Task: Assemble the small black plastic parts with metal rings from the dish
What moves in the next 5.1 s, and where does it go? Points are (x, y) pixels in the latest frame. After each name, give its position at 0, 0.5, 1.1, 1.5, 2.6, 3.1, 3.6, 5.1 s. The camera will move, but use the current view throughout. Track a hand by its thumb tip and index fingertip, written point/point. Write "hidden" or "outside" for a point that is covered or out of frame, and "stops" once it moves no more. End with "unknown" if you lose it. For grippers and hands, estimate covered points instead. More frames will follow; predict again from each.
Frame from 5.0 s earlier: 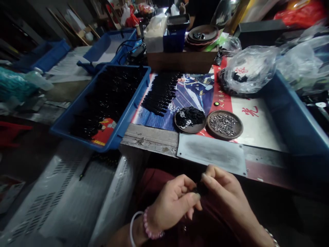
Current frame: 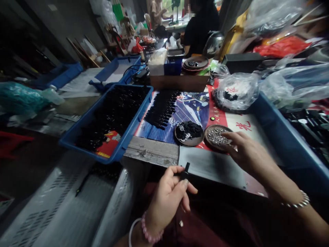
black plastic arm assembly: (185, 174) (187, 172) (193, 174) (193, 175) (199, 189) (197, 194) (193, 194) hidden
left hand: (186, 178)/(184, 171) (188, 175)/(184, 172) (196, 177)/(192, 174) (195, 178)/(192, 175) (195, 200)/(198, 187) (199, 196)/(196, 194) (196, 197)/(193, 194) (164, 192)/(164, 164)
right hand: (221, 143)/(221, 137) (224, 135)/(223, 137) (225, 159)/(221, 158) (226, 166)/(225, 168) (199, 188)/(200, 185) (210, 149)/(208, 151) (210, 143)/(211, 145) (175, 184)/(173, 180)

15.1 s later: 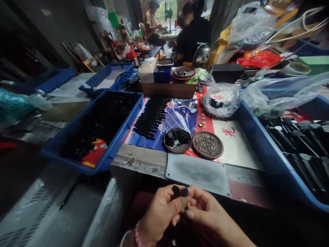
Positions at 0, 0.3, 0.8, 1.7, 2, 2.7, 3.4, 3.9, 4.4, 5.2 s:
black plastic arm assembly: (176, 192) (169, 192) (156, 198) hidden hidden (156, 210) (163, 209) (165, 210) (165, 208) (177, 215)
black plastic strip with rounded end: (185, 197) (177, 199) (164, 206) hidden hidden hidden (169, 235) (171, 233) (183, 214) (182, 216)
left hand: (189, 196)/(191, 198) (181, 203)/(180, 203) (167, 197)/(168, 204) unknown
right hand: (189, 213)/(188, 203) (183, 210)/(184, 207) (188, 156)/(189, 157) (183, 141)/(182, 143) unknown

